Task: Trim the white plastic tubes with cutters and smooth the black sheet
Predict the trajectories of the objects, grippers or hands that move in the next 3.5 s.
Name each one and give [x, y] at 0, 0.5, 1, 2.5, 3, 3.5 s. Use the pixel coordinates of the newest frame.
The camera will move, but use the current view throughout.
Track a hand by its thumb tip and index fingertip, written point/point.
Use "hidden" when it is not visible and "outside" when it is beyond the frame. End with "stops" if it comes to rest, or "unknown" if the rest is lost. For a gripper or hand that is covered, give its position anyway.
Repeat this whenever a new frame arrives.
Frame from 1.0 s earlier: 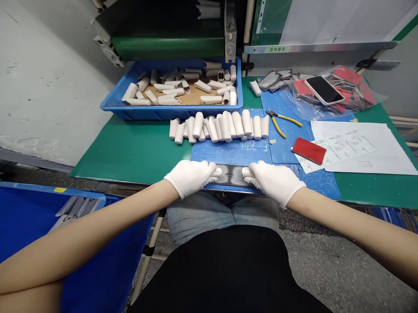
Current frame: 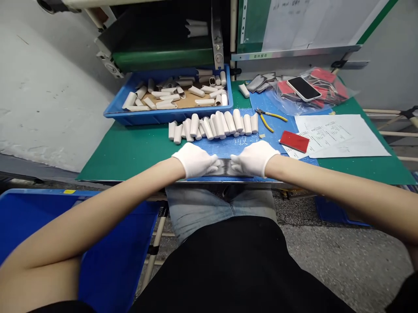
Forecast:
white plastic tube: [216, 163] [196, 168] [202, 170] [212, 167] [206, 157] [201, 172]
white plastic tube: [235, 163] [252, 168] [254, 169] [232, 168] [247, 153] [252, 171]
left hand: [214, 171]/[207, 167] [201, 170]/[196, 166] [206, 174]/[200, 166] [209, 173]/[207, 164] [204, 163]/[203, 156] [206, 174]/[209, 167]
right hand: [238, 169]/[243, 165] [248, 171]/[253, 166] [249, 173]/[251, 164] [234, 172]/[237, 163] [248, 161]/[248, 148] [241, 169]/[242, 161]

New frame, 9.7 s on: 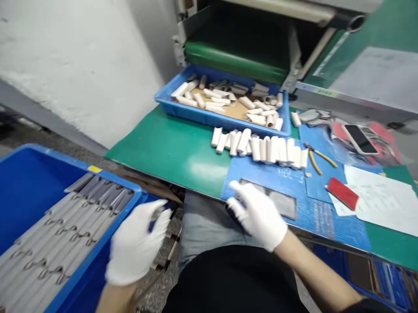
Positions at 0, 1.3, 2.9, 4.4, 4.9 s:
worn gray sanding pad with red back: [255, 190] [257, 197] [238, 188] hidden hidden
worn gray sanding pad with red back: [283, 205] [295, 213] [336, 226] hidden hidden
left hand: [167, 210]/[173, 196] [260, 192]/[257, 189] [227, 189]/[225, 192] [232, 161]/[223, 154] [231, 162]/[225, 154]
right hand: [231, 198]/[229, 185] [267, 195]/[264, 191] [308, 221]/[316, 223] [334, 132]/[331, 121] [332, 130]/[329, 122]

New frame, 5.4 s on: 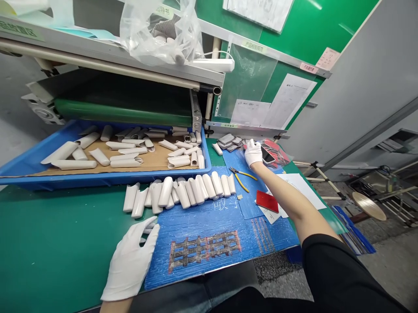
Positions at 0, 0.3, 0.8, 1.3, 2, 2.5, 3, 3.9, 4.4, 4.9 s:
black sanding pad with red back: hidden hidden [244, 149] [211, 261] [245, 247] [199, 264] [129, 256] [192, 251] stops
black sanding pad with red back: hidden hidden [245, 149] [214, 261] [254, 243] [256, 233] [260, 233] [223, 243] [224, 242] [223, 248]
left hand: [157, 226]/[156, 220] [157, 226]/[156, 220] [157, 227]/[155, 219] [210, 275]/[210, 211] [258, 266]/[256, 218] [213, 264]/[204, 249] [121, 280]/[113, 263] [192, 265]/[197, 247] [193, 264]/[198, 246] unknown
right hand: [242, 153]/[244, 144] [249, 151]/[249, 147] [249, 145]/[251, 144] [222, 253]/[224, 253] [242, 266]/[238, 213] [253, 247]/[256, 210] [264, 238]/[260, 232] [225, 253]/[218, 242] [223, 253]/[216, 242] [246, 228]/[242, 238]

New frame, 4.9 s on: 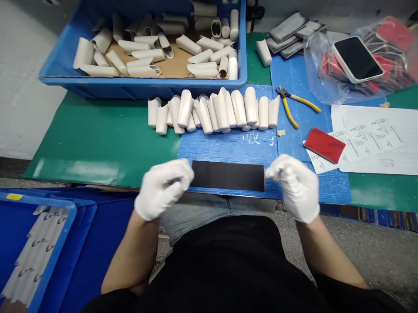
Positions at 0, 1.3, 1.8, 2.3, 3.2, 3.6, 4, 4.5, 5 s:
white plastic tube: [153, 112] [153, 112] [150, 111] [171, 140] [208, 169] [206, 171] [188, 163] [213, 173] [210, 176]
white plastic tube: [274, 111] [274, 111] hidden hidden [243, 172] [247, 173] [271, 160] [243, 174] [243, 175]
right hand: [281, 169]/[270, 179] [256, 134]/[258, 137] unknown

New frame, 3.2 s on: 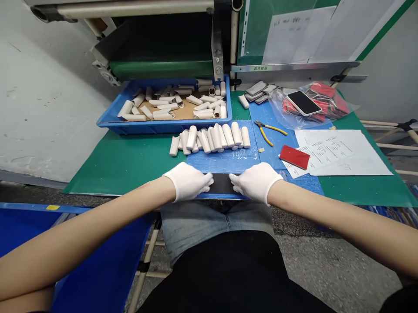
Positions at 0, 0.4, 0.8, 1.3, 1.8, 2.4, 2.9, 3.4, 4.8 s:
white plastic tube: [208, 178] [207, 180] [193, 174] [212, 181] [210, 183] [205, 181] [207, 181] [211, 182] [201, 187]
white plastic tube: [235, 180] [238, 181] [255, 170] [235, 182] [235, 183] [241, 179] [233, 183] [234, 183] [244, 186]
left hand: [210, 188]/[206, 184] [208, 189]/[205, 184] [193, 178]/[187, 171] [213, 188]/[205, 182] [211, 189]/[205, 185] [203, 184]/[193, 183] [205, 188]/[202, 180] [209, 189]/[203, 182] [201, 195]/[207, 184]
right hand: [234, 186]/[233, 179] [239, 188]/[239, 181] [254, 175]/[259, 167] [234, 187]/[242, 184] [232, 188]/[236, 182] [240, 184]/[254, 178] [235, 190]/[235, 177] [237, 189]/[238, 178] [241, 192]/[240, 180]

